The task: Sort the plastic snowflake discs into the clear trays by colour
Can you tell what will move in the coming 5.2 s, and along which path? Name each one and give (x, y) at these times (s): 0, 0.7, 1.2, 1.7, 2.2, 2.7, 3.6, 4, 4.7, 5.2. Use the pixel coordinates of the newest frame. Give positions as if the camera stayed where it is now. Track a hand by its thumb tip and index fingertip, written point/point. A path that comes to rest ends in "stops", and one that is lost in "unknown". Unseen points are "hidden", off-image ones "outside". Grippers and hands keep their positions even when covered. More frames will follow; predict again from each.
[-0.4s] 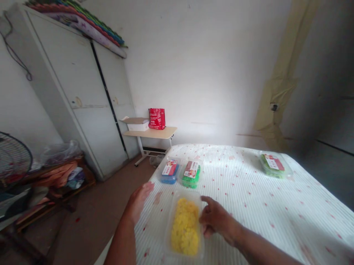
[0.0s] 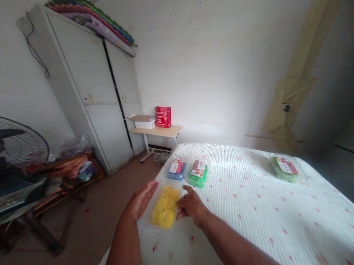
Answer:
clear lidded tray of lime pieces: (286, 169) (286, 169) (286, 169) (286, 169) (286, 169) (286, 169) (225, 152) (205, 152) (200, 153) (200, 153)
clear tray for red pieces: outside outside (304, 254) (233, 228) (190, 211) stops
clear lid with red label: outside outside (308, 252) (235, 224) (190, 207) stops
bunch of red plastic pieces: outside outside (305, 259) (235, 232) (190, 214) stops

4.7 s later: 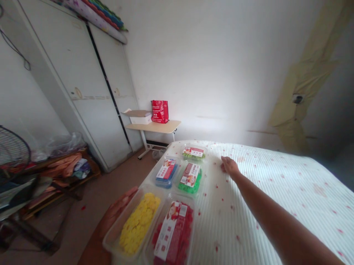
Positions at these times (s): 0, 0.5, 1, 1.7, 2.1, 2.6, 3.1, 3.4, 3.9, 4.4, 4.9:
clear tray for red pieces: (173, 233) (173, 233) (173, 233) (176, 230) outside (246, 239) (253, 233) (261, 244) (254, 241) (235, 229) (241, 237)
clear lid with red label: (171, 228) (171, 228) (171, 228) (176, 225) outside (248, 234) (261, 230) (269, 242) (264, 244) (251, 235) (262, 246)
bunch of red plastic pieces: (174, 235) (174, 235) (174, 235) (178, 233) outside (249, 245) (254, 239) (262, 249) (256, 247) (236, 234) (248, 248)
left hand: (130, 198)/(137, 189) (128, 200)/(134, 189) (101, 263)/(96, 249) outside/(182, 248) outside outside/(211, 207) outside/(237, 211) outside/(249, 228) (245, 243)/(248, 221) (239, 240)/(223, 205) (261, 264)/(230, 210)
right hand: (221, 156)/(219, 161) outside outside outside outside (306, 262)/(286, 240) (296, 244)/(279, 223) (287, 229)/(278, 215) (268, 209)/(265, 203) (271, 222)/(264, 219) outside

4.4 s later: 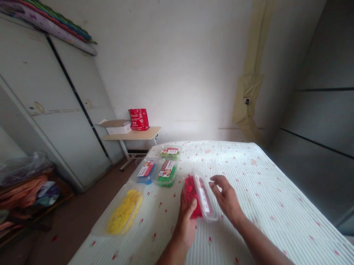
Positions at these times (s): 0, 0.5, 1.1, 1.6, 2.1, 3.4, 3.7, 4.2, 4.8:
clear tray for red pieces: (195, 197) (197, 198) (199, 200) (198, 201) (191, 198) (184, 195) (191, 197) (186, 193) (181, 191)
clear lid with red label: (203, 196) (206, 198) (208, 199) (215, 201) (224, 195) (245, 203) stops
bunch of red plastic pieces: (193, 197) (197, 200) (198, 201) (201, 204) (205, 209) (208, 207) stops
left hand: (193, 198)/(187, 183) (201, 205)/(190, 184) (203, 208)/(194, 182) (199, 205)/(191, 182) (187, 197)/(183, 181) (180, 194)/(176, 181) (186, 196)/(183, 183) (182, 201)/(175, 180) (167, 194)/(168, 178)
right hand: (212, 183)/(210, 183) (209, 222)/(216, 229) (212, 226)/(219, 232) (225, 217)/(233, 227) (235, 210)/(231, 206) unknown

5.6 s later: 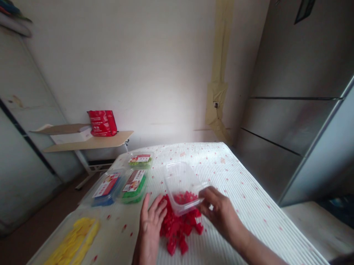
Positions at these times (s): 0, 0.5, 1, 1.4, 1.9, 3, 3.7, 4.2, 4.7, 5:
clear tray for red pieces: (185, 188) (226, 168) stops
clear tray for green discs: (134, 185) (134, 185) (134, 185) (134, 185) (134, 188) (152, 217) (156, 218) (158, 219) (166, 213) (166, 211)
clear lid with red label: (134, 180) (134, 180) (134, 180) (134, 180) (134, 182) (157, 202) (162, 206) (178, 189) (190, 183) (187, 182)
bunch of green snowflake discs: (134, 188) (134, 188) (134, 188) (134, 188) (135, 191) (151, 217) (156, 217) (159, 218) (169, 212) (179, 224)
left hand: (141, 214)/(147, 194) (138, 210)/(137, 202) (137, 205)/(115, 197) (142, 197)/(120, 191) (141, 194)/(123, 190) (140, 205)/(149, 193) (148, 208)/(153, 198) (151, 202)/(156, 201) (156, 193)/(153, 183) (160, 190)/(153, 180)
right hand: (200, 202)/(201, 203) (232, 178)/(234, 178) (238, 180)/(236, 168) (222, 192)/(218, 186) (218, 200)/(216, 200) (178, 227)/(172, 222) (180, 224)/(178, 228) (196, 201)/(193, 204) (207, 195)/(205, 201) (207, 196)/(205, 202)

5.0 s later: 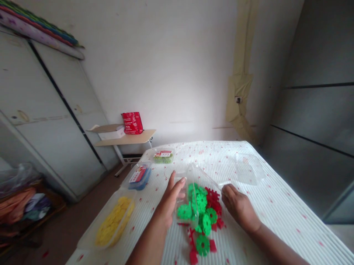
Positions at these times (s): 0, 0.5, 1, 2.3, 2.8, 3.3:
clear tray for green discs: (187, 200) (189, 196) (177, 198) (165, 199) stops
clear lid with red label: (206, 178) (211, 179) (215, 178) (244, 199) (250, 214) (263, 249)
left hand: (181, 182)/(174, 173) (187, 187)/(175, 169) (161, 184)/(168, 175) (147, 192)/(164, 180) stops
right hand: (226, 194)/(224, 199) (228, 192)/(226, 198) (234, 194)/(237, 199) (268, 213)/(263, 198) unknown

